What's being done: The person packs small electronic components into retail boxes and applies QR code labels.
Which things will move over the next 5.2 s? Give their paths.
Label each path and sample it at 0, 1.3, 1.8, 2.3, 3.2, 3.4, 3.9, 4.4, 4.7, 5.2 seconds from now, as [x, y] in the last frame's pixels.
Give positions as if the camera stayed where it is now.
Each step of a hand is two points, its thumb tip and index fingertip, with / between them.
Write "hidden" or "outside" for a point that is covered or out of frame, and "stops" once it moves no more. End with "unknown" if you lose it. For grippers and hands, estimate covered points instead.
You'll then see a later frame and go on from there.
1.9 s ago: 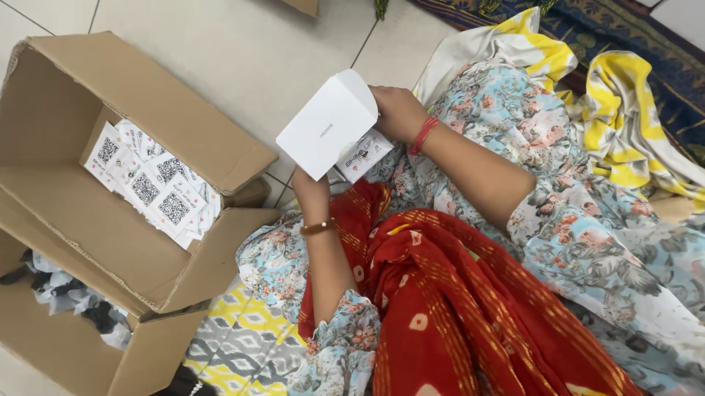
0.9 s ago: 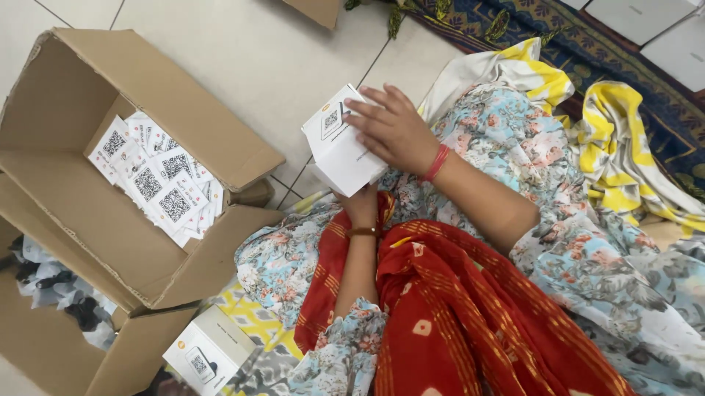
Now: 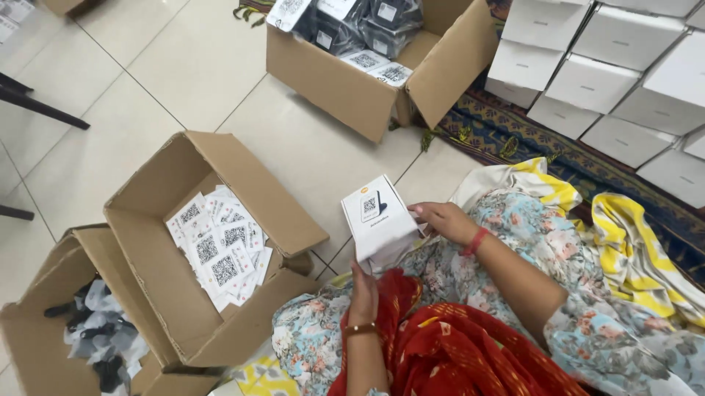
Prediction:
white retail box: [380, 223] [374, 215] [361, 201] [374, 229] outside outside outside outside hidden hidden
left hand: [353, 260]/[365, 246] [353, 239]/[335, 211] [342, 222]/[337, 212] [363, 248]/[341, 217] [571, 231]/[572, 205] [670, 229]/[689, 195] outside [635, 190]/[678, 153] [352, 301]/[332, 283] outside
right hand: [416, 210]/[408, 208] [398, 199]/[392, 181] [389, 204]/[381, 183] [403, 226]/[413, 192] outside outside outside outside outside [471, 202]/[465, 199]

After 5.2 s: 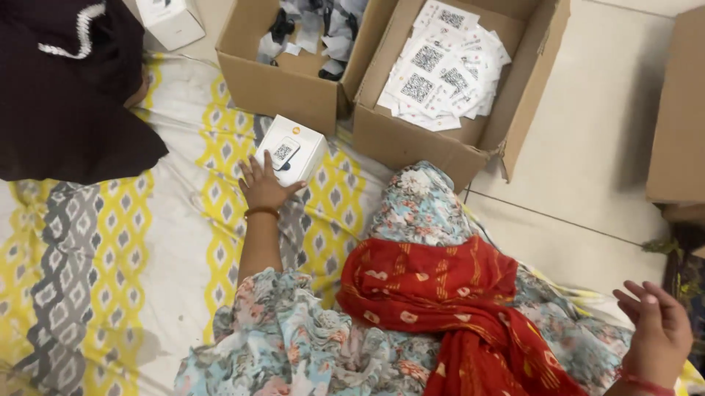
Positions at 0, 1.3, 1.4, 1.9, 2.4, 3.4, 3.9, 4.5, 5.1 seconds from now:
white retail box: [291, 152] [339, 147] [338, 148] [357, 138] [643, 152] [556, 219] [542, 213] [565, 206] [540, 227]
left hand: [306, 188]/[265, 152] [335, 171]/[328, 155] [334, 171]/[327, 156] [350, 169]/[332, 144] [610, 205]/[576, 142] [534, 236]/[529, 194] [506, 208]/[493, 187] [507, 229]/[500, 206] [521, 198]/[516, 186]
right hand: [653, 304]/[649, 296] [461, 265]/[461, 261] [467, 266]/[462, 256] [470, 270]/[462, 267] [463, 289]/[447, 281] [502, 271]/[503, 268] [527, 264]/[528, 265] [564, 234]/[607, 239] [545, 246]/[567, 254]

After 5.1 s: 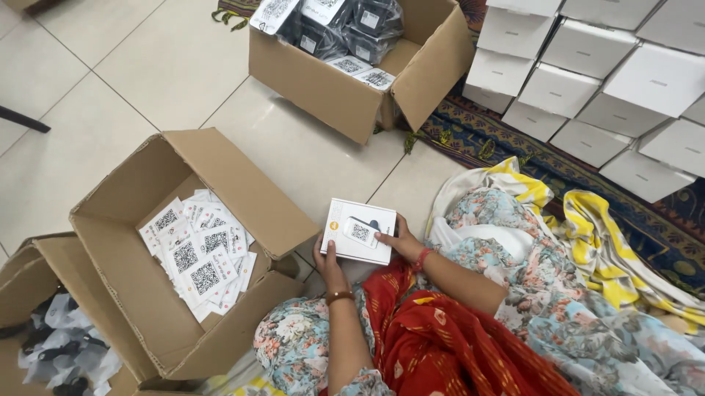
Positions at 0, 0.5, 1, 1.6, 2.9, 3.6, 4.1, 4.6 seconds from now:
white retail box: [360, 232] [361, 227] [365, 233] [381, 243] [366, 227] [360, 218] [375, 221] [369, 228]
left hand: [330, 242]/[321, 236] [335, 242]/[327, 234] [330, 244]/[318, 236] [375, 288]/[375, 284] [399, 281]/[387, 261] [398, 259]/[384, 237] [408, 248]/[395, 242] [396, 268]/[386, 253]
right hand: [377, 234]/[392, 211] [385, 222]/[397, 206] [403, 224]/[431, 202] [399, 235]/[411, 194] [386, 223]/[381, 223] [364, 197]/[372, 209] [364, 191]/[371, 200] [360, 222]/[338, 195]

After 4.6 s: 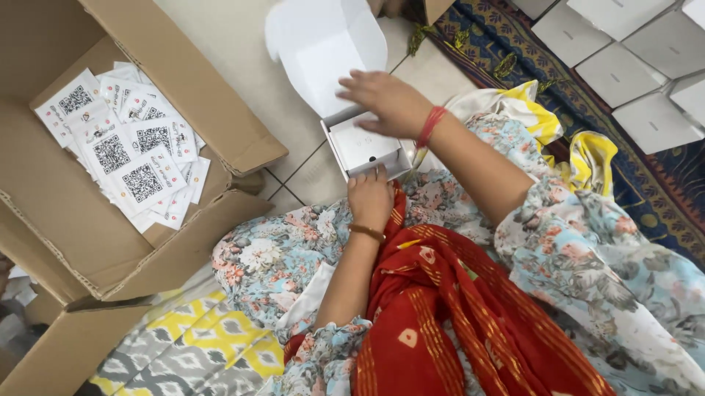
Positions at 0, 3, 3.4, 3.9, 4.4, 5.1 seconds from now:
white retail box: [361, 134] [341, 152] [351, 149] stops
plastic-wrapped QR code device: hidden hidden [367, 183] [378, 218] [384, 227] [388, 218]
left hand: [388, 183]/[379, 166] [391, 168]/[379, 150] [308, 168]/[338, 135] [324, 191]/[337, 168] [351, 194]/[342, 178] [381, 200]/[359, 177]

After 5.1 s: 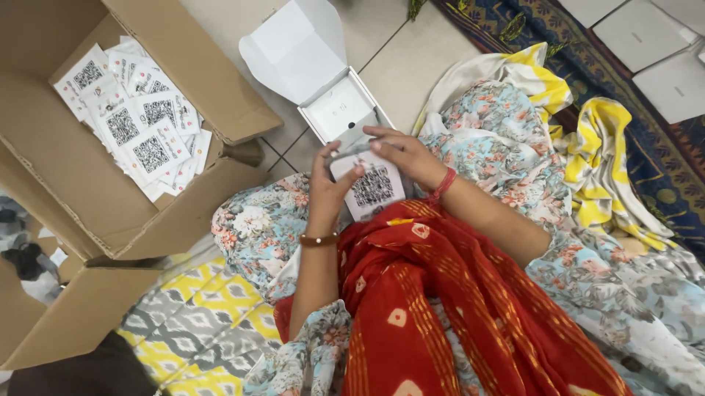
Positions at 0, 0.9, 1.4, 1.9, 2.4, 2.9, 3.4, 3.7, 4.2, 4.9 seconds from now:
white retail box: [339, 108] [339, 108] [339, 108] [339, 108] [339, 108] [339, 108] [339, 108] [339, 108] [340, 112] [358, 131]
plastic-wrapped QR code device: [369, 184] [338, 128] [349, 132] [347, 136] [341, 125] [350, 132] hidden hidden hidden hidden
QR code label card: [151, 154] [151, 154] [151, 154] [138, 179] [150, 153] [313, 159] [345, 114] [339, 123] [349, 126] [371, 164]
left hand: [361, 166]/[342, 143] [308, 109]/[282, 104] [160, 143]/[142, 131] [180, 180]/[130, 142] [126, 145]/[111, 146] [277, 148]/[275, 130] [358, 155]/[335, 125] [370, 168]/[343, 131] [376, 170]/[353, 137] [338, 166]/[316, 158]
right hand: [376, 147]/[366, 140] [361, 154]/[356, 125] [348, 169]/[323, 137] [341, 170]/[319, 136] [338, 154]/[323, 121] [362, 133]/[360, 104] [383, 119]/[387, 98] [377, 127]/[380, 111] [352, 44]/[354, 39] [393, 117]/[389, 111]

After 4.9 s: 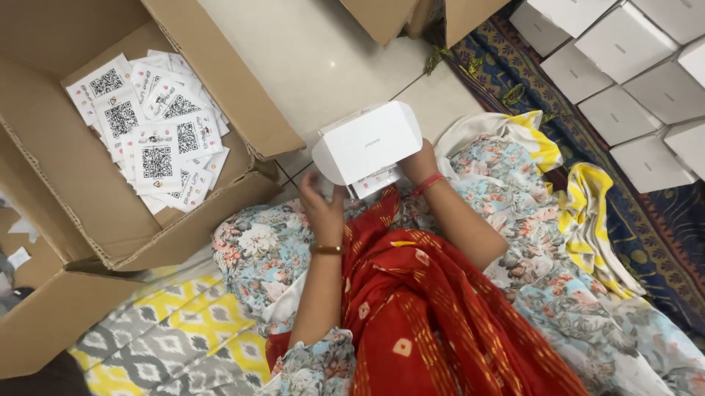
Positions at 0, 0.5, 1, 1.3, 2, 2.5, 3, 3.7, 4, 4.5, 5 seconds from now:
white retail box: [367, 152] [367, 152] [368, 155] [367, 157] [354, 171] [355, 157] [359, 153] [378, 148] [365, 146] [366, 141] [371, 150]
left hand: [345, 182]/[324, 173] [339, 184]/[331, 174] [352, 192]/[344, 182] [350, 193]/[342, 185] [357, 189]/[351, 176] [323, 176]/[314, 169] [310, 182]/[319, 162] [337, 177]/[317, 146] [329, 171]/[301, 142] [344, 179]/[306, 144] [348, 176]/[312, 139]
right hand: [397, 144]/[394, 139] [395, 148]/[392, 142] [393, 154]/[390, 137] [397, 152]/[395, 141] [384, 166]/[375, 148] [377, 152]/[372, 139] [407, 140]/[386, 131] [404, 136]/[396, 113] [390, 134]/[383, 110] [387, 152]/[386, 111] [390, 147]/[392, 114]

